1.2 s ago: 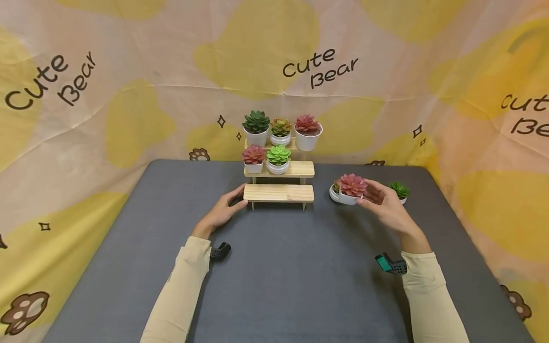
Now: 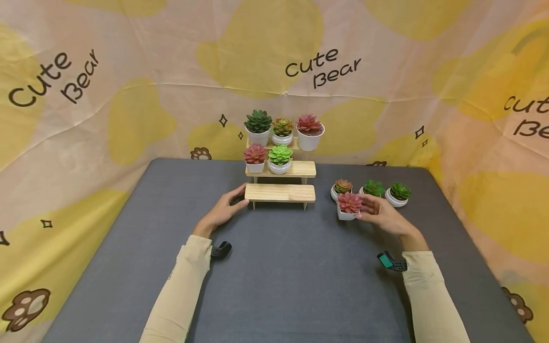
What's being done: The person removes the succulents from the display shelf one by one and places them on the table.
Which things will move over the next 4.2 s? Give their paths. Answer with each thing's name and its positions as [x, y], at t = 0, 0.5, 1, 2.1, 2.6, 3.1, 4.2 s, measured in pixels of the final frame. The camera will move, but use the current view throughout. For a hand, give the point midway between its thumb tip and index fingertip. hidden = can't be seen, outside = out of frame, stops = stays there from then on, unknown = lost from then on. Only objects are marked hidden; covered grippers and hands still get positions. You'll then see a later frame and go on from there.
right hand: [354, 205] [349, 210] [352, 210] [357, 207] [362, 201] [359, 195] [307, 172]

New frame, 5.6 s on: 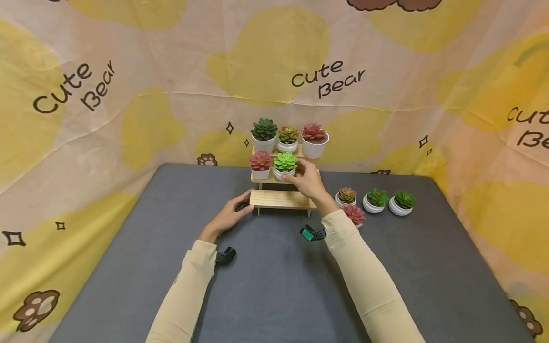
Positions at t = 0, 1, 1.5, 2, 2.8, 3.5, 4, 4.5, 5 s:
lime green succulent in round white pot: [285, 166] [290, 167] [296, 167] [301, 167] [320, 182] [345, 195] [366, 200] [383, 201] [390, 204]
right hand: [283, 167] [287, 168] [293, 170] [298, 169] [318, 184] [343, 197] [363, 202] [379, 204] [387, 208]

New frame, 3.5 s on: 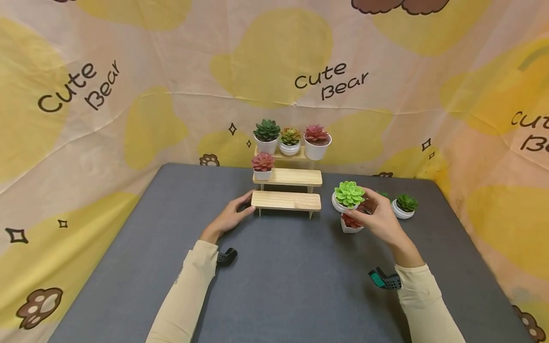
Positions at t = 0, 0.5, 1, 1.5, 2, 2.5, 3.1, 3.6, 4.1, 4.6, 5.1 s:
lime green succulent in round white pot: [347, 197] [368, 202] [385, 203] [392, 207] [391, 212] [388, 220] stops
right hand: [345, 200] [365, 205] [381, 206] [389, 211] [387, 217] [386, 221] stops

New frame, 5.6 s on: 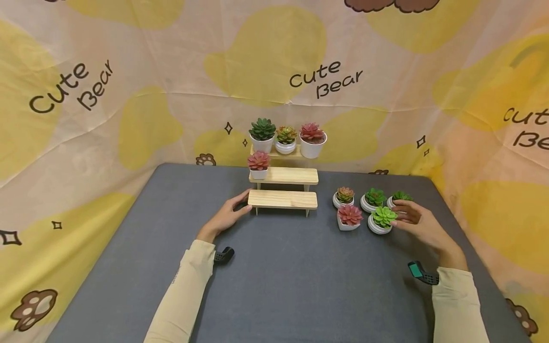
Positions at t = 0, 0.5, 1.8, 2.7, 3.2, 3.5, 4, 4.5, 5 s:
red succulent in angular white pot: [259, 165] [259, 165] [259, 165] [259, 165] [259, 165] [259, 164] [258, 166] [258, 168] [267, 174]
right hand: [390, 212] [385, 203] [314, 190] [272, 170] [261, 166] [260, 164] [259, 165] [260, 169] [269, 173]

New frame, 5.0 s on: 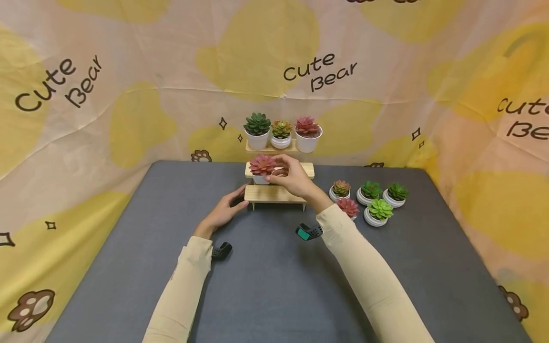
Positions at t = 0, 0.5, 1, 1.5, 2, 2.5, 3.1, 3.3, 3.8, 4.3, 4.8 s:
red succulent in angular white pot: [262, 170] [275, 176] [293, 186] [313, 192] [334, 193] [354, 189] [387, 187] [394, 188] [404, 192] [411, 198] [414, 204]
right hand: [264, 168] [278, 176] [295, 188] [314, 194] [336, 195] [358, 191] [391, 190] [397, 190] [407, 194] [415, 201] [416, 206]

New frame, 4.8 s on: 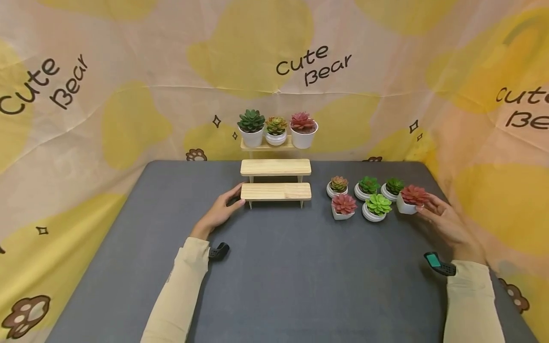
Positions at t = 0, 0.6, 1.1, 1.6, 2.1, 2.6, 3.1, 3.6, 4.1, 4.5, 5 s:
red succulent in angular white pot: [412, 199] [407, 204] [405, 205] [406, 207] [406, 207] [406, 207] [404, 208] [404, 208] [404, 208] [404, 208] hidden
right hand: [414, 201] [407, 204] [405, 203] [408, 205] [402, 206] [408, 204] [413, 202] [428, 188] [404, 185] [383, 185] [358, 169]

